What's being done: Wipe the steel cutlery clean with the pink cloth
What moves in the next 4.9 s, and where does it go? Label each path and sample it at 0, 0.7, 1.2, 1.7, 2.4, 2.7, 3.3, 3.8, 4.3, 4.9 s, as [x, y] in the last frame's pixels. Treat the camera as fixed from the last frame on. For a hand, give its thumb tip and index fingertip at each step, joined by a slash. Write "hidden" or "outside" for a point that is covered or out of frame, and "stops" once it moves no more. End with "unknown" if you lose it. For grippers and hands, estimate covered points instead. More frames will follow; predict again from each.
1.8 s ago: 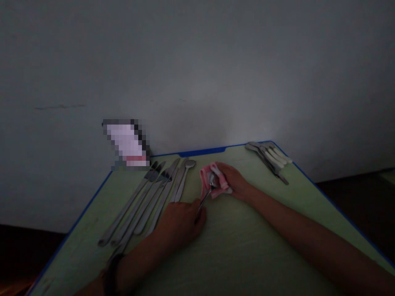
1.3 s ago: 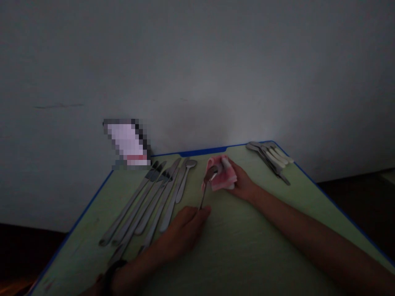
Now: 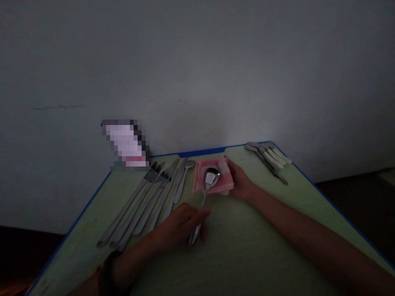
pink and white cloth: [214, 177] [216, 174] [219, 181] [218, 182] [218, 181] [216, 181] [218, 180] [222, 167] [211, 170] [212, 177]
steel spoon: [203, 202] [207, 192] [208, 190] [209, 195] [210, 198] [210, 197] [210, 199] [203, 188] [203, 190] [207, 197]
left hand: [209, 209]/[202, 242] [203, 197]/[208, 212] [206, 196]/[208, 210] [209, 202]/[211, 215] [210, 208]/[211, 216] [209, 206]/[212, 214] [210, 208]/[213, 216] [203, 195]/[209, 203] [204, 197]/[210, 203] [211, 207]/[207, 214]
right hand: [220, 160]/[211, 166] [228, 155]/[212, 160] [226, 156]/[214, 166] [224, 156]/[215, 170] [226, 157]/[216, 170] [225, 159]/[216, 169] [226, 160]/[220, 168] [234, 155]/[226, 159] [218, 170]/[212, 165] [216, 177]/[210, 174]

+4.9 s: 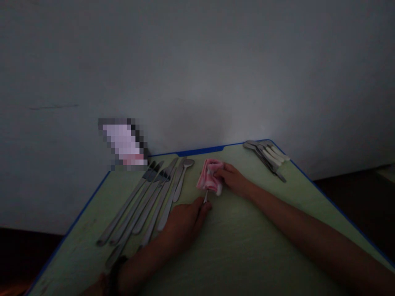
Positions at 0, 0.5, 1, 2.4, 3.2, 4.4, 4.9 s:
pink and white cloth: [210, 176] [211, 175] [213, 176] [212, 177] [214, 177] [215, 171] [206, 184]
steel spoon: [206, 196] [207, 195] [206, 194] [205, 195] [206, 194] [210, 183] [205, 176]
left hand: [209, 205]/[206, 212] [209, 207]/[207, 211] [206, 203]/[207, 203] [207, 205]/[209, 203] [206, 204]/[208, 199] [207, 205]/[207, 217] [205, 197]/[205, 211]
right hand: [214, 175]/[208, 172] [215, 170]/[212, 168] [212, 167]/[206, 171] [211, 170]/[205, 166] [213, 177]/[207, 170] [216, 160]/[211, 163] [203, 176]/[198, 183]

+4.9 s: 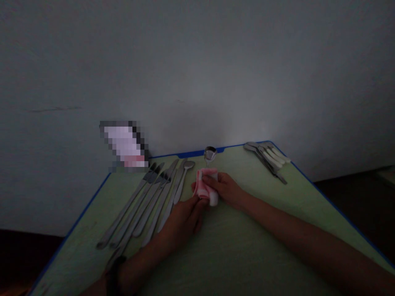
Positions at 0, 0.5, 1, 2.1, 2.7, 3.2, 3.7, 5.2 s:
pink and white cloth: [207, 186] [207, 186] [207, 188] [204, 188] [206, 188] [209, 185] [204, 176] [199, 140]
steel spoon: [206, 178] [207, 179] [205, 179] [203, 177] [202, 177] [206, 171] [203, 165] [183, 153]
left hand: [206, 200]/[206, 213] [207, 199]/[207, 215] [207, 198]/[203, 218] [203, 196]/[204, 218] [206, 192]/[205, 222] [194, 181]/[188, 201] [185, 176]/[177, 194] [172, 159]/[175, 171]
right hand: [205, 179]/[199, 185] [205, 178]/[199, 185] [204, 181]/[198, 183] [203, 182]/[195, 187] [204, 181]/[197, 189] [208, 176]/[200, 179] [207, 166]/[202, 166] [215, 124]/[201, 130]

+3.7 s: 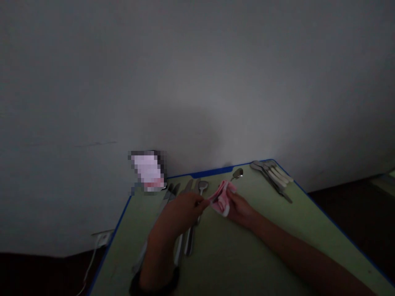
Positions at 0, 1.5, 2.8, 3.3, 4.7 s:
pink and white cloth: [223, 198] [233, 170] [241, 163] [234, 169] [240, 166]
steel spoon: [222, 189] [209, 182] [216, 178] [220, 170] [224, 176]
left hand: [211, 201]/[203, 216] [203, 189]/[203, 197] [214, 179]/[211, 192] [218, 180]/[217, 186] [222, 194]/[222, 208]
right hand: [225, 189]/[220, 188] [235, 158]/[223, 161] [231, 158]/[225, 168] [225, 162]/[217, 165] [232, 159]/[221, 165]

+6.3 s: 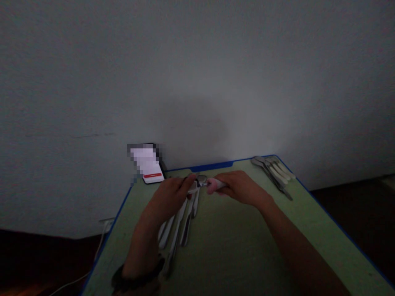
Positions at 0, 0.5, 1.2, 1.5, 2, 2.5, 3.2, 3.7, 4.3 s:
pink and white cloth: [214, 185] [235, 177] [240, 226] [240, 226] [240, 226] [240, 226] [240, 226] [227, 225] [239, 208]
steel spoon: [207, 183] [210, 175] [240, 188] [252, 182] [257, 184] [257, 173] stops
steel spoon: [197, 197] [197, 197] [197, 197] [197, 197] [197, 197] [197, 197] [197, 197] [199, 194] [212, 207]
left hand: [192, 185]/[196, 185] [187, 173]/[184, 192] [227, 180]/[225, 198] [239, 199]/[233, 194] [240, 200]/[238, 199] [240, 200]/[238, 200] [232, 194]/[233, 192] [201, 196]/[201, 192] [214, 210]/[211, 209]
right hand: [217, 192]/[211, 190] [232, 183]/[229, 183] [246, 193]/[243, 188] [259, 190]/[256, 193] [262, 190]/[254, 181] [258, 178]/[254, 170] [255, 180]/[252, 170] [227, 213]/[223, 191] [236, 202]/[230, 195]

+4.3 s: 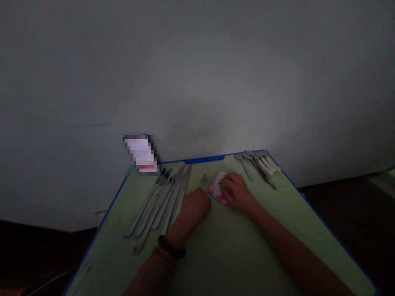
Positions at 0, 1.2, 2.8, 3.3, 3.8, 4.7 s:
pink and white cloth: [218, 187] [214, 159] [217, 183] [219, 175] [218, 178] [218, 183]
steel spoon: [199, 192] [202, 188] [209, 191] [211, 188] [211, 190] [212, 192]
left hand: [203, 198]/[201, 198] [205, 192]/[209, 193] [209, 197]/[210, 198] [209, 195]/[212, 203] [211, 197]/[215, 203] [212, 200]/[213, 204]
right hand: [223, 190]/[218, 184] [221, 169]/[221, 165] [215, 175]/[214, 174] [229, 160]/[220, 163] [222, 167]/[218, 168] [217, 176]/[217, 170]

